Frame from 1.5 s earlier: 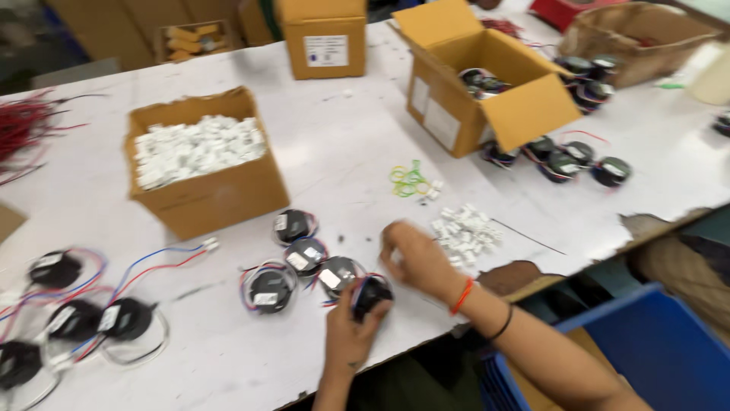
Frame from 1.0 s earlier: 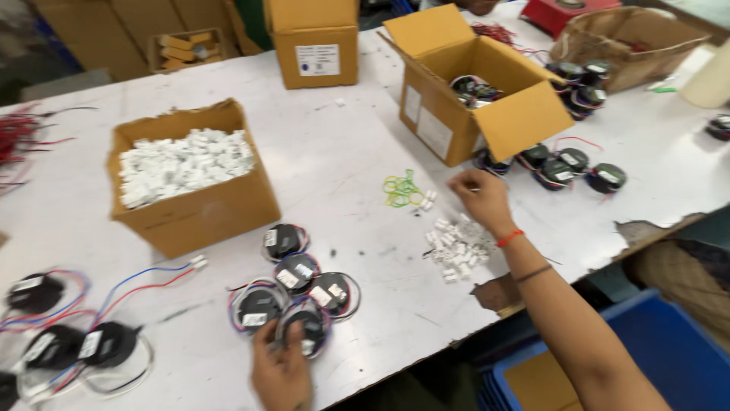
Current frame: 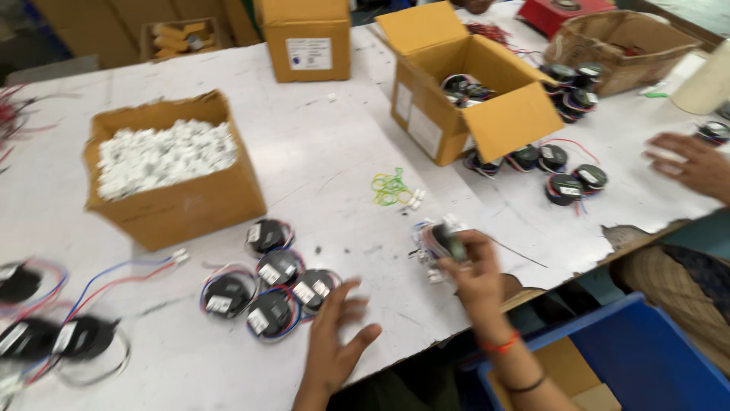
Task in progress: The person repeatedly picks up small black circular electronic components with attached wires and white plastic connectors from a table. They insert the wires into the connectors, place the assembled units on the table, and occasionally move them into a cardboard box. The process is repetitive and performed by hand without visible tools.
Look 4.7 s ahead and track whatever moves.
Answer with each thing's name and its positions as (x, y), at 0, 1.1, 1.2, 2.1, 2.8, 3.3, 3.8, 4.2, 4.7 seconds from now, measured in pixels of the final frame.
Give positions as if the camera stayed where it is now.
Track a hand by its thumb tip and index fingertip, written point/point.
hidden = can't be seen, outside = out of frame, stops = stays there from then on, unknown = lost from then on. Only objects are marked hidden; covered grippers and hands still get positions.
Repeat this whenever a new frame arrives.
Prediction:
black round component with wires: (446, 242) (327, 306) (325, 307) (327, 305) (308, 272) stops
black round component with wires: (565, 188) (565, 188) (565, 188) (565, 188) (558, 198) (548, 207) (289, 327) (299, 333) (306, 327)
green rubber band: hidden (389, 317) (400, 275) hidden hidden hidden hidden hidden hidden
left hand: (367, 329)/(349, 293) (315, 288)/(329, 274) (313, 288)/(327, 272) (333, 303)/(325, 277) (302, 280)/(284, 267) (321, 309)/(310, 295) (306, 306)/(308, 292) (325, 314)/(321, 299) (312, 308)/(315, 300)
right hand: (442, 262)/(459, 239) (397, 315)/(397, 303) (404, 275)/(406, 266) (498, 178)/(514, 159) (539, 206)/(559, 194) (532, 211)/(568, 200) (320, 339)/(323, 292) (345, 328)/(339, 319) (378, 352)/(377, 336)

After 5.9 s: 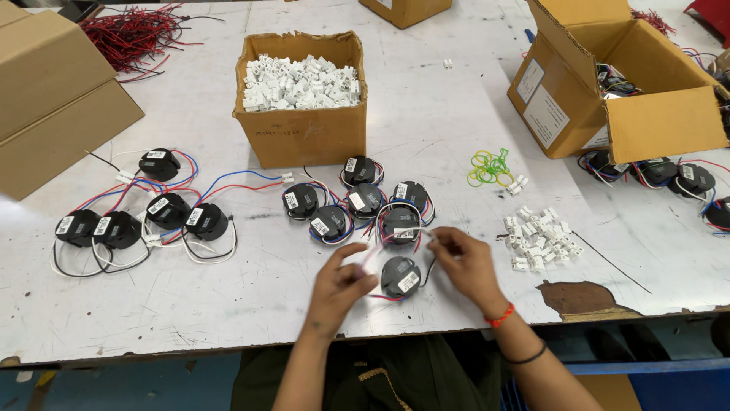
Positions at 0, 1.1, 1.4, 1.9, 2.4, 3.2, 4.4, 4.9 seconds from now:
black round component with wires: (399, 276) (376, 278) (370, 282) (327, 269) (332, 260) stops
white plastic connector: hidden hidden hidden hidden hidden (466, 269) (452, 269) (451, 269)
left hand: (372, 281)/(366, 251) (390, 281)/(385, 249) (374, 287)/(360, 254) (321, 278)/(320, 253) (428, 274)/(433, 262) (429, 268)/(428, 264) (434, 271)/(430, 270) (435, 273)/(431, 272)
right hand: (434, 247)/(435, 235) (495, 287)/(493, 280) (386, 292)/(393, 270) (431, 289)/(428, 285) (449, 281)/(449, 270) (464, 276)/(471, 268) (456, 268)/(476, 263) (456, 269)/(476, 264)

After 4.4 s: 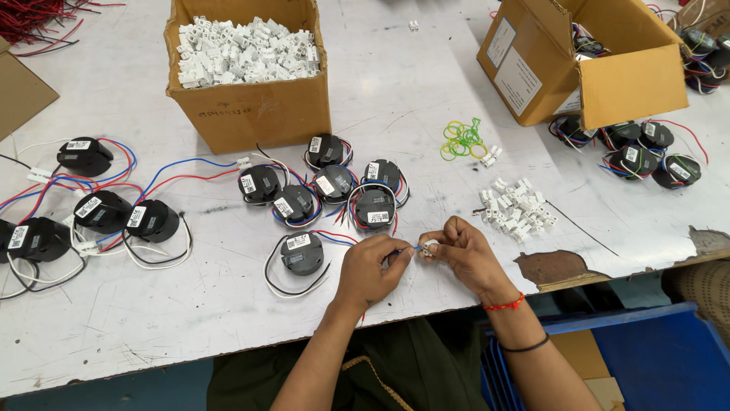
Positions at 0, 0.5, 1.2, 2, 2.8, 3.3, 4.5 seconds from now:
white plastic connector: (429, 248) (428, 248) (426, 241) (423, 230) (425, 236) (423, 235) (396, 252)
left hand: (411, 253)/(407, 251) (412, 255)/(408, 254) (366, 273)/(382, 259) (406, 250)/(402, 246) (408, 256)/(400, 260) (414, 254)/(407, 259) (380, 264)/(376, 257)
right hand: (433, 246)/(452, 239) (432, 247)/(453, 240) (433, 240)/(428, 231) (425, 237)/(417, 224) (426, 240)/(423, 233) (427, 239)/(426, 230) (404, 252)/(397, 242)

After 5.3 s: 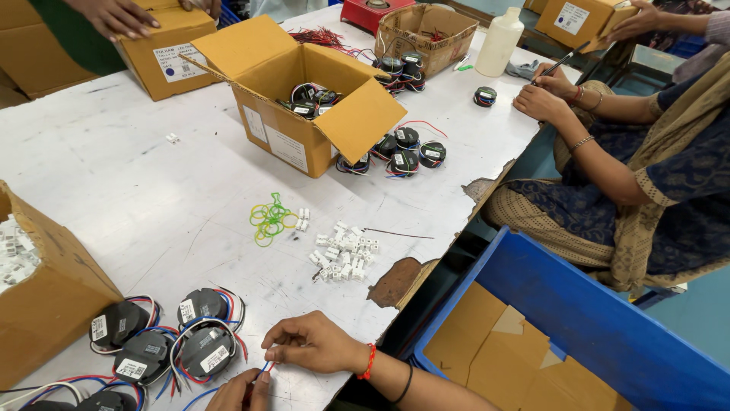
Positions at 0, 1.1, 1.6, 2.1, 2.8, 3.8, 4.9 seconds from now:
black round component with wires: (108, 403) (108, 403) (108, 403) (108, 403) (108, 403) (123, 403) outside
white plastic connector: (274, 356) (270, 356) (271, 376) (273, 390) outside outside outside
right hand: (271, 356)/(266, 349) (267, 361)/(261, 352) (529, 177)/(575, 154) (455, 244)/(471, 226) (285, 366)/(278, 359) (279, 379)/(274, 368) outside/(225, 393)

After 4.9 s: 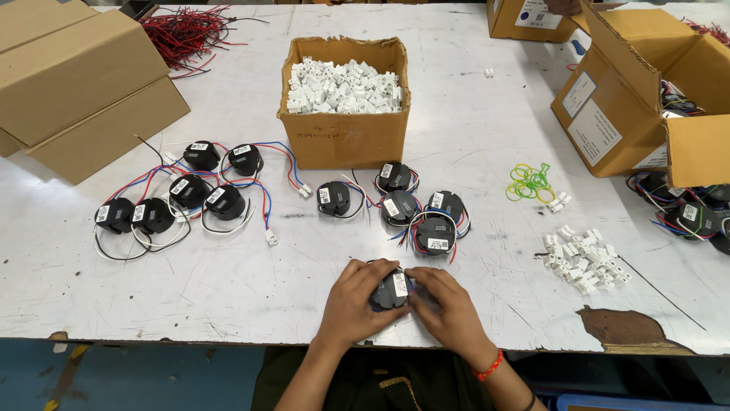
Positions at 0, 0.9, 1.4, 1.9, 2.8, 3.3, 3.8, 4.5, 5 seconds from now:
black round component with wires: (389, 290) (375, 282) (394, 291) (397, 301) (384, 264) stops
left hand: (405, 310)/(393, 261) (391, 298)/(380, 261) (407, 303)/(396, 277) (419, 285)/(407, 265) unknown
right hand: (414, 300)/(411, 274) (458, 314)/(462, 316) (507, 305)/(509, 298) (512, 303)/(512, 296) (510, 300)/(510, 294) (511, 301)/(512, 295) (510, 305)/(508, 298) (558, 277)/(568, 265) (523, 266)/(532, 254)

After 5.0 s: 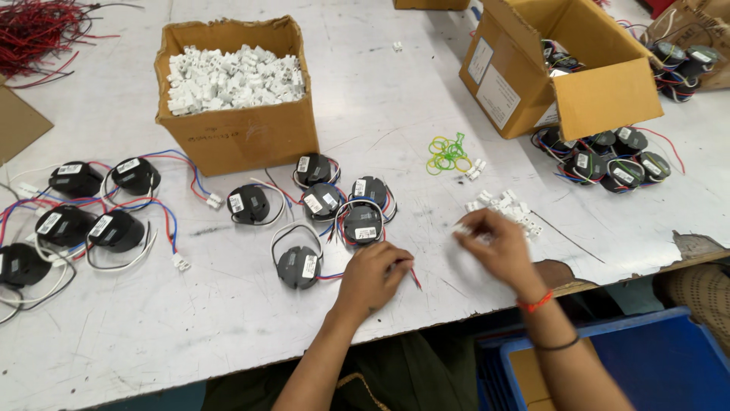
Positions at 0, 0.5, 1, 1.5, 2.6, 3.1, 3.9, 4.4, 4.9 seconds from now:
white plastic connector: (462, 232) (430, 260) (432, 261) (430, 263) (430, 249) (436, 255) (442, 251) (440, 259) (434, 268)
left hand: (411, 267)/(411, 263) (398, 258)/(394, 258) (399, 256)/(398, 257) (404, 256)/(401, 258) (408, 277)/(412, 255) (403, 284)/(409, 270) (422, 272)/(417, 268) (410, 271)/(406, 265) (415, 280)/(412, 274)
right hand: (454, 235)/(460, 223) (440, 257)/(433, 251) (440, 257)/(448, 254) (440, 258)/(449, 255) (439, 253)/(433, 242) (438, 263)/(431, 248) (449, 256)/(442, 243) (447, 266)/(439, 254) (436, 276)/(428, 263)

